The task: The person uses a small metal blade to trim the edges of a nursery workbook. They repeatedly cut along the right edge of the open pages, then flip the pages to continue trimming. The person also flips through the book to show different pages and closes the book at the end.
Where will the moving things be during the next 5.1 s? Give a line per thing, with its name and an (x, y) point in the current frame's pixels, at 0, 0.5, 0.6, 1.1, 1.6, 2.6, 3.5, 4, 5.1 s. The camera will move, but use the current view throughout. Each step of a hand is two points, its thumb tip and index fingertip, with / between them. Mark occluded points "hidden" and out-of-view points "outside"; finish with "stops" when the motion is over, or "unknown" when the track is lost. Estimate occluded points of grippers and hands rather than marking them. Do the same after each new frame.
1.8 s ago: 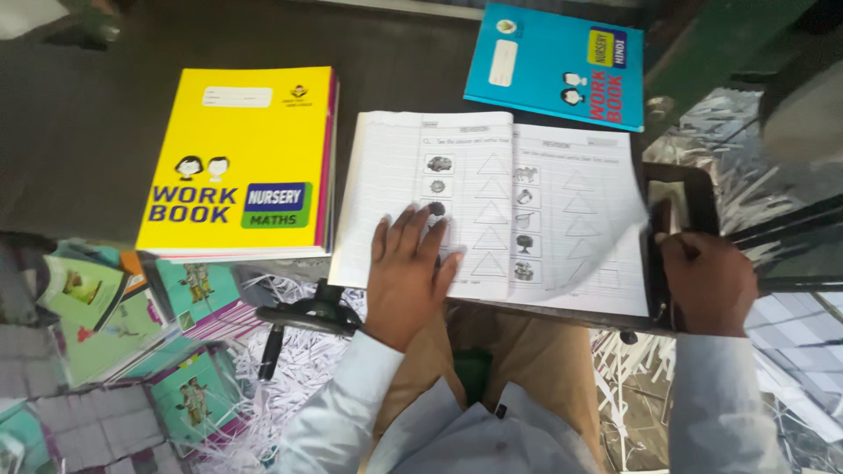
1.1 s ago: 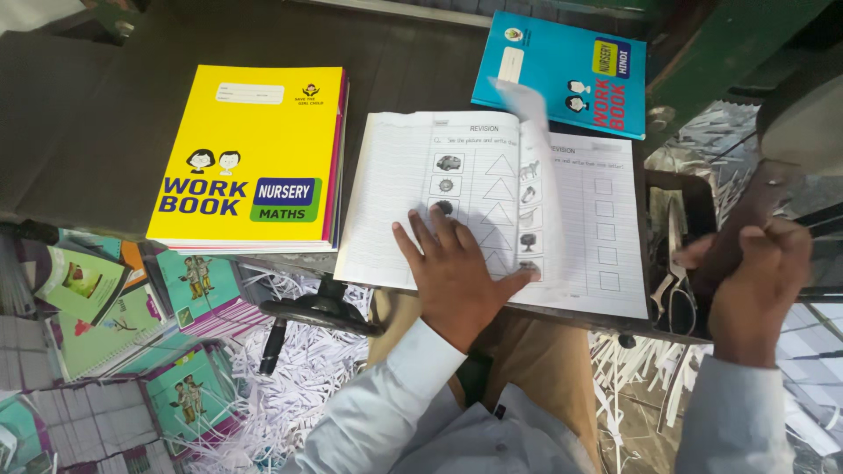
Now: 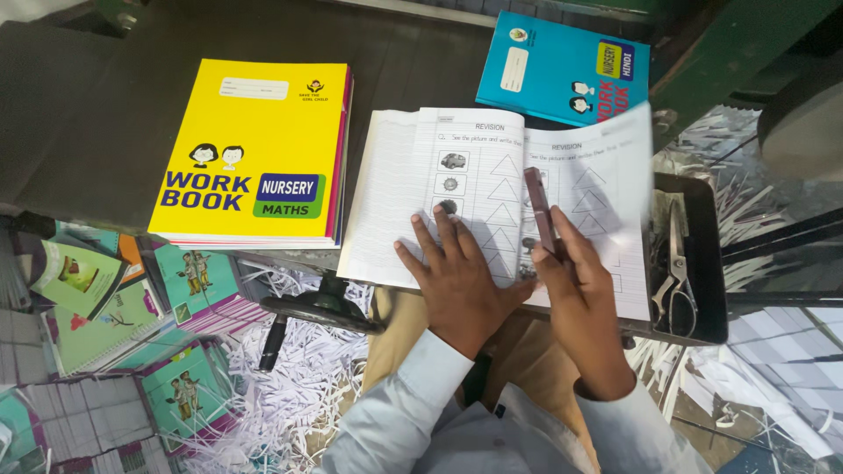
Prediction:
flat brown blade tool: (543, 217) (531, 228) (532, 229) (527, 225) (533, 202) (549, 130) (540, 162) (526, 184) (531, 242)
left hand: (533, 286)/(450, 220) (538, 286)/(454, 222) (541, 286)/(454, 218) (544, 296)/(517, 242) (543, 296)/(516, 254) (542, 299)/(514, 255) (542, 298)/(513, 250) (559, 310)/(517, 241) (547, 305)/(514, 235)
right hand: (538, 256)/(553, 212) (544, 261)/(540, 229) (541, 264)/(536, 233) (553, 258)/(532, 231) (565, 229)/(538, 207) (574, 155)/(553, 139) (565, 184)/(547, 167) (554, 205)/(533, 192) (558, 264)/(533, 250)

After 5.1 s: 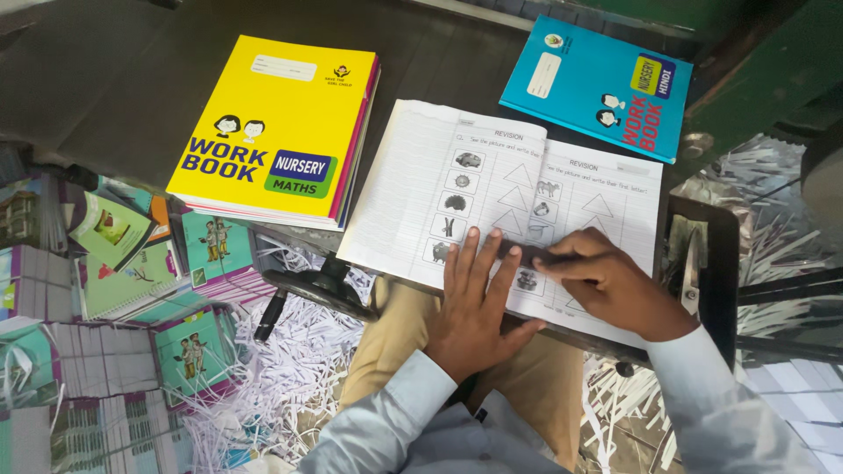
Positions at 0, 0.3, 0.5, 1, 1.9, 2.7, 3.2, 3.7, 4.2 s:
flat brown blade tool: (533, 257) (528, 282) (534, 276) (635, 205) (747, 197) (670, 193) (663, 191) stops
left hand: (541, 324)/(513, 248) (542, 326)/(512, 247) (543, 330)/(515, 247) (548, 326)/(527, 262) (566, 271)/(561, 263) (463, 242)/(442, 222) (441, 260)/(434, 211) (440, 258)/(465, 207) (492, 261)/(494, 219)
right hand: (559, 283)/(534, 265) (560, 304)/(529, 289) (570, 298)/(542, 281) (640, 235)/(643, 202) (718, 221)/(766, 188) (672, 226)/(696, 180) (655, 226)/(686, 182) (645, 224)/(676, 182) (651, 226)/(675, 184)

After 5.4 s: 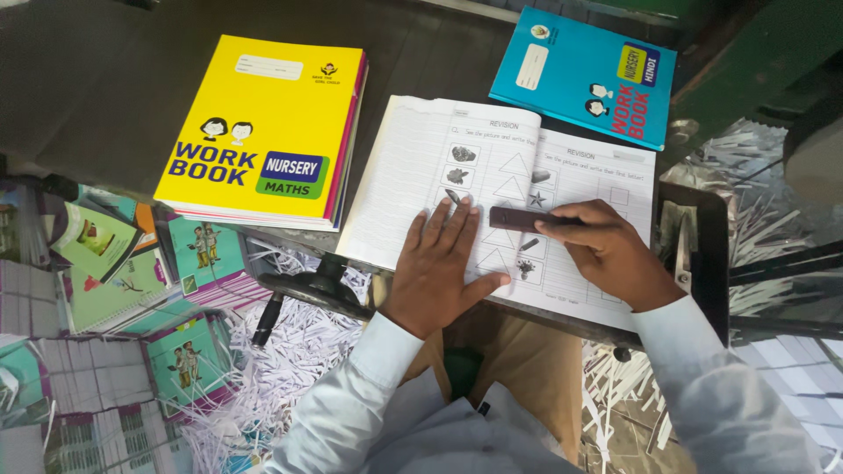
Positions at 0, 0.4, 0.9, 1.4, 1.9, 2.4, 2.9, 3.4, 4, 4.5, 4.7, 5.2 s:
flat brown blade tool: (533, 221) (533, 206) (534, 182) (540, 151) (545, 133) (545, 132) (542, 149) (538, 172) (532, 208) (530, 228) (528, 243) (532, 275)
right hand: (566, 245)/(540, 226) (565, 226)/(538, 210) (563, 196)/(540, 185) (566, 172)/(546, 161) (570, 155)/(551, 145) (566, 155)/(549, 145) (566, 174)/(545, 157) (563, 191)/(544, 175) (561, 230)/(535, 213) (557, 253)/(535, 235) (561, 270)/(533, 250) (567, 305)/(534, 281)

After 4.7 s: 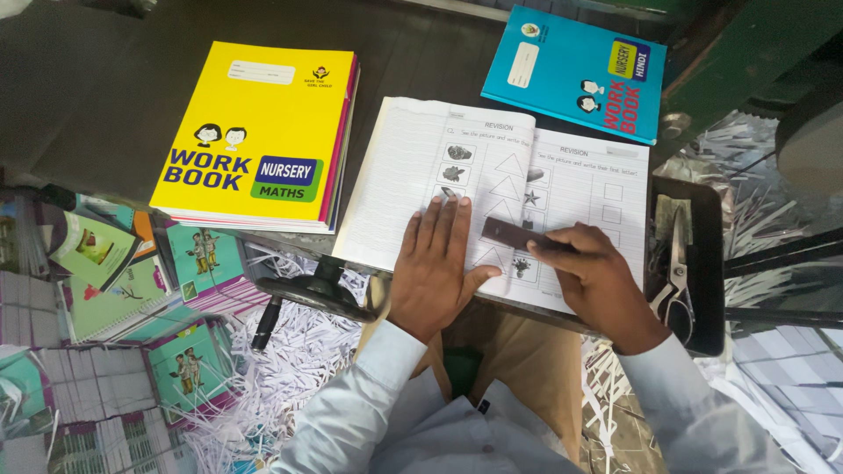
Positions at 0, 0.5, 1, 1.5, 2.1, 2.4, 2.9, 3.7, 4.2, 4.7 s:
flat brown blade tool: (524, 240) (529, 271) (579, 238) (620, 213) (690, 193) (726, 194) (701, 205) (654, 214) (628, 213) (545, 226)
left hand: (502, 272)/(459, 200) (504, 276)/(460, 200) (509, 280)/(472, 214) (601, 334)/(606, 290) (609, 296)/(603, 297) (617, 291)/(605, 289) (615, 263)/(583, 264) (517, 234)/(506, 218) (429, 251)/(427, 222) (477, 260)/(422, 246)
right hand: (558, 266)/(530, 246) (565, 301)/(531, 277) (610, 269)/(589, 245) (633, 244)/(633, 220) (680, 228)/(694, 198) (714, 227)/(747, 191) (693, 232)/(731, 189) (652, 236)/(663, 195) (630, 233)/(641, 194) (558, 247)/(556, 206)

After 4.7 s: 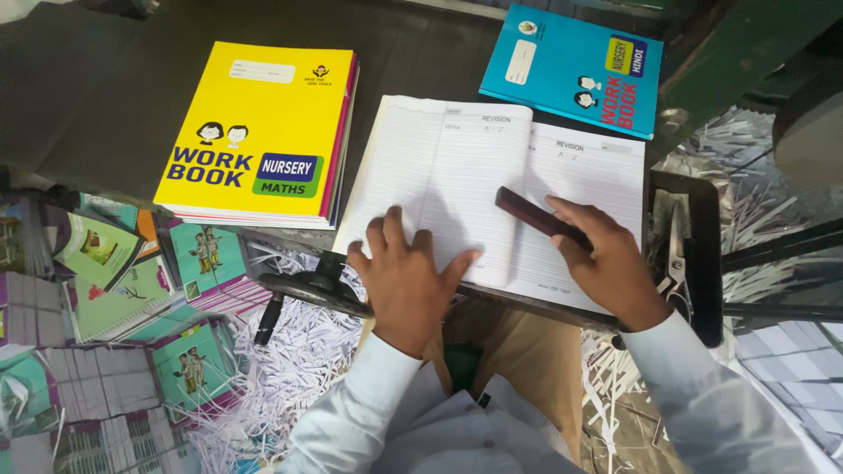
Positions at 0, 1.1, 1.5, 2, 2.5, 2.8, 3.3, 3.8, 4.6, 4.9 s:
flat brown blade tool: (541, 220) (543, 195) (518, 221) (518, 198) (522, 160) (523, 139) (528, 120) (528, 120) (525, 161) (522, 182)
left hand: (474, 253)/(420, 241) (507, 280)/(452, 204) (509, 294)/(450, 204) (504, 303)/(449, 203) stops
right hand: (554, 241)/(552, 200) (559, 223)/(554, 200) (540, 247)/(522, 224) (543, 219)/(521, 204) (547, 180)/(524, 167) (547, 163)/(527, 150) (549, 139)/(532, 131) (552, 146)/(532, 129) (547, 182)/(526, 167) (545, 204)/(522, 188)

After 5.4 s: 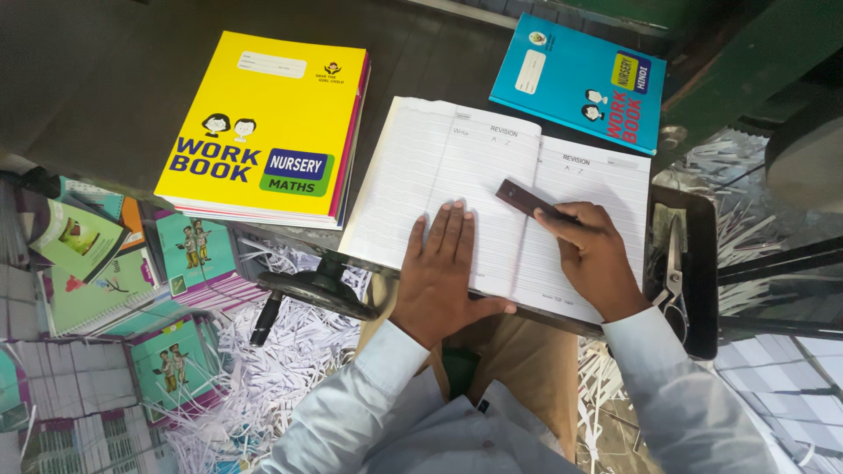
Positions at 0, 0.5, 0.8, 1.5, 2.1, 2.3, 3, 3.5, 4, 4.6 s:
flat brown blade tool: (533, 207) (537, 207) (535, 216) (529, 257) (524, 289) (534, 286) (651, 231) (675, 224) (720, 228) (748, 227)
left hand: (513, 312)/(463, 212) (504, 298)/(467, 216) (503, 300)/(466, 216) (502, 302)/(464, 217) (499, 306)/(466, 217) (500, 303)/(465, 216) (591, 343)/(594, 295) (605, 316)/(600, 309) (616, 285)/(609, 282) (628, 278)/(589, 278)
right hand: (555, 234)/(537, 214) (562, 231)/(542, 212) (557, 244)/(539, 224) (550, 283)/(531, 264) (556, 319)/(525, 300) (563, 324)/(537, 298) (674, 246)/(653, 214) (662, 243)/(680, 208) (718, 240)/(726, 217) (752, 240)/(750, 218)

